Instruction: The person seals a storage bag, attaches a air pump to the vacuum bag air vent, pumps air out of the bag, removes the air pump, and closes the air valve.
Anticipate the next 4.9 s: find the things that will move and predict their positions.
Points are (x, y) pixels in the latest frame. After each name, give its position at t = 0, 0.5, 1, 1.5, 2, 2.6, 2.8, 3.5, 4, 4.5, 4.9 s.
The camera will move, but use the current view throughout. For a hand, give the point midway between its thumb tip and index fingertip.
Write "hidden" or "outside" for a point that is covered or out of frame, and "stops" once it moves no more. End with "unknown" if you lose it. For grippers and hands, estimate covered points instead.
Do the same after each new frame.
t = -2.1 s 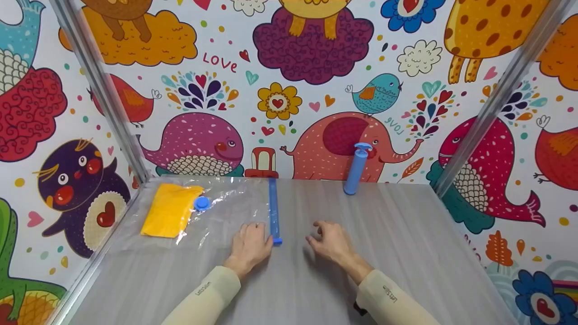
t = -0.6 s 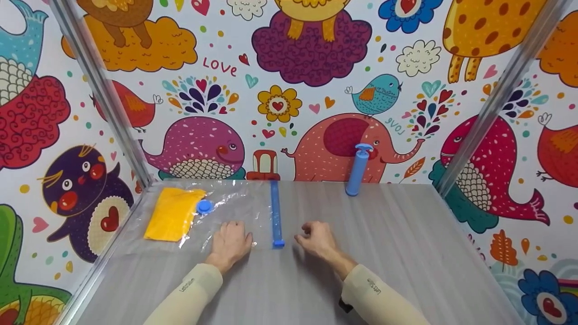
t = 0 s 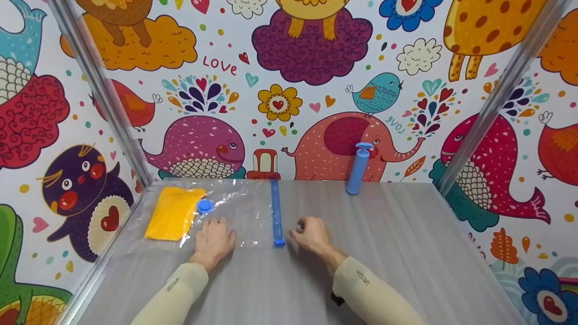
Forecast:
clear vacuum storage bag with yellow cloth: (208, 214) (208, 214) (208, 214) (208, 214) (207, 212) (210, 212) (212, 213) (224, 218) (233, 219) (244, 224) (250, 227)
small blue slider clip: (279, 242) (279, 242) (278, 242) (277, 242) (276, 242) (278, 243) (280, 243) (291, 257) (301, 259) (306, 271) (309, 278)
left hand: (228, 233) (203, 232) (186, 228) (186, 230) (188, 230) (190, 232) (191, 232) (203, 234) (213, 235) (223, 236) (229, 237)
right hand: (293, 232) (289, 232) (280, 241) (274, 240) (275, 238) (278, 236) (280, 236) (293, 248) (302, 250) (310, 260) (314, 266)

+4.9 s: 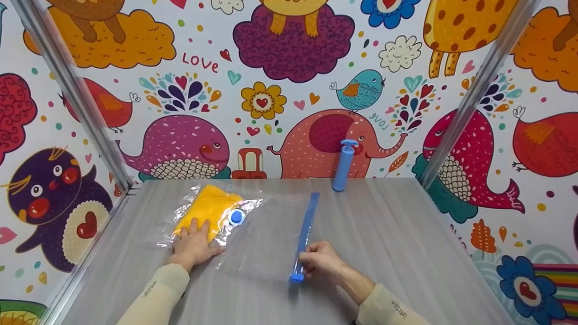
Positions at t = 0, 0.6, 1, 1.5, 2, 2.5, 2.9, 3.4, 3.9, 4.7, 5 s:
small blue slider clip: (297, 277) (303, 283) (303, 282) (300, 280) (295, 273) (288, 266) (285, 260) (282, 257) (283, 254) hidden hidden
left hand: (215, 239) (222, 241) (234, 237) (275, 248) (300, 271) (289, 266) (290, 263) (283, 267) (276, 265) stops
right hand: (302, 265) (308, 272) (308, 271) (306, 270) (303, 265) (301, 264) (299, 257) (287, 260) (280, 260) stops

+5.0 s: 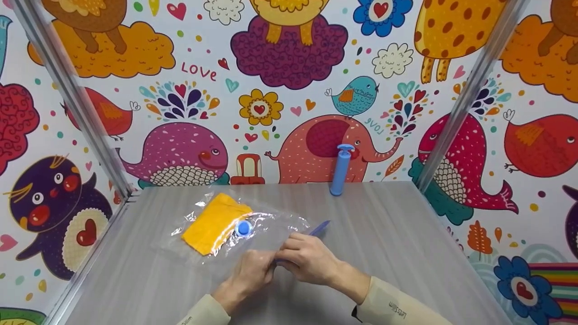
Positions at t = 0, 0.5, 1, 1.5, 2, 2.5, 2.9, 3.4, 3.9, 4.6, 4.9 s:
right hand: (276, 264) (277, 263) (277, 262) (278, 262) (278, 261) (280, 258) (282, 256) (283, 255) (285, 255) (288, 254) (290, 253)

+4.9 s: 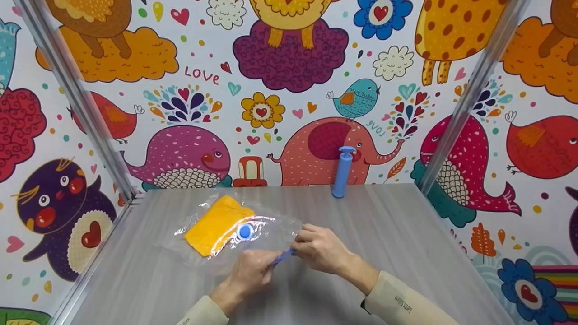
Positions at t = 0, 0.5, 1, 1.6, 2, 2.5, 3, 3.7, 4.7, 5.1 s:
right hand: (291, 255) (292, 254) (293, 253) (293, 251) (295, 252) (298, 252) (301, 250) (304, 247) (309, 243) (310, 240)

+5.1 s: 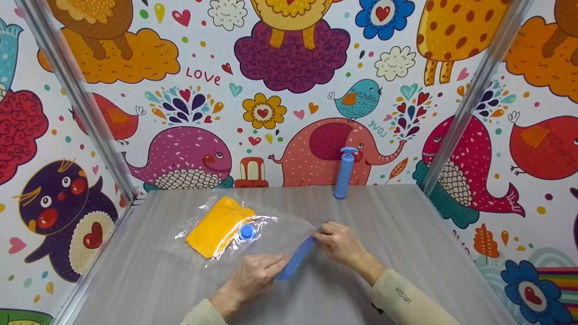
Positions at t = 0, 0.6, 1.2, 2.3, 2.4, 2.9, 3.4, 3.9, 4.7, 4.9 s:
right hand: (311, 241) (312, 238) (314, 236) (314, 229) (314, 228) (314, 224) (316, 223) (318, 221) (324, 220) (329, 219)

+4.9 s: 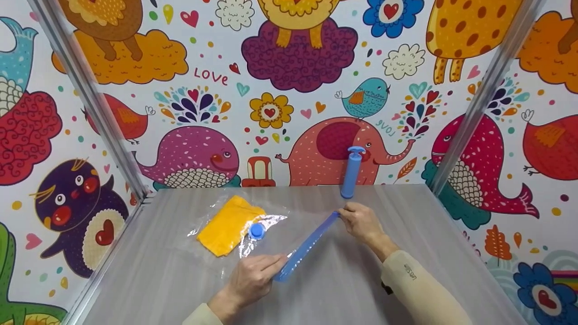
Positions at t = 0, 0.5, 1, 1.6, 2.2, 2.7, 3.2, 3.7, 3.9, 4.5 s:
clear vacuum storage bag with yellow cloth: (256, 238) (257, 238) (257, 239) (259, 243) (260, 246) (263, 245) (267, 246) (272, 248) (276, 249) (286, 256)
small blue slider clip: (339, 212) (338, 214) (336, 216) (337, 214) (338, 210) (339, 207) (342, 206) (344, 206) (345, 206) (351, 213)
left hand: (286, 265) (287, 269) (293, 267) (294, 280) (233, 235) (227, 243) (230, 249) (238, 260) (241, 264) (251, 279)
right hand: (336, 219) (337, 220) (334, 233) (327, 243) (331, 246) (333, 244) (338, 242) (346, 241) (349, 241) (359, 247)

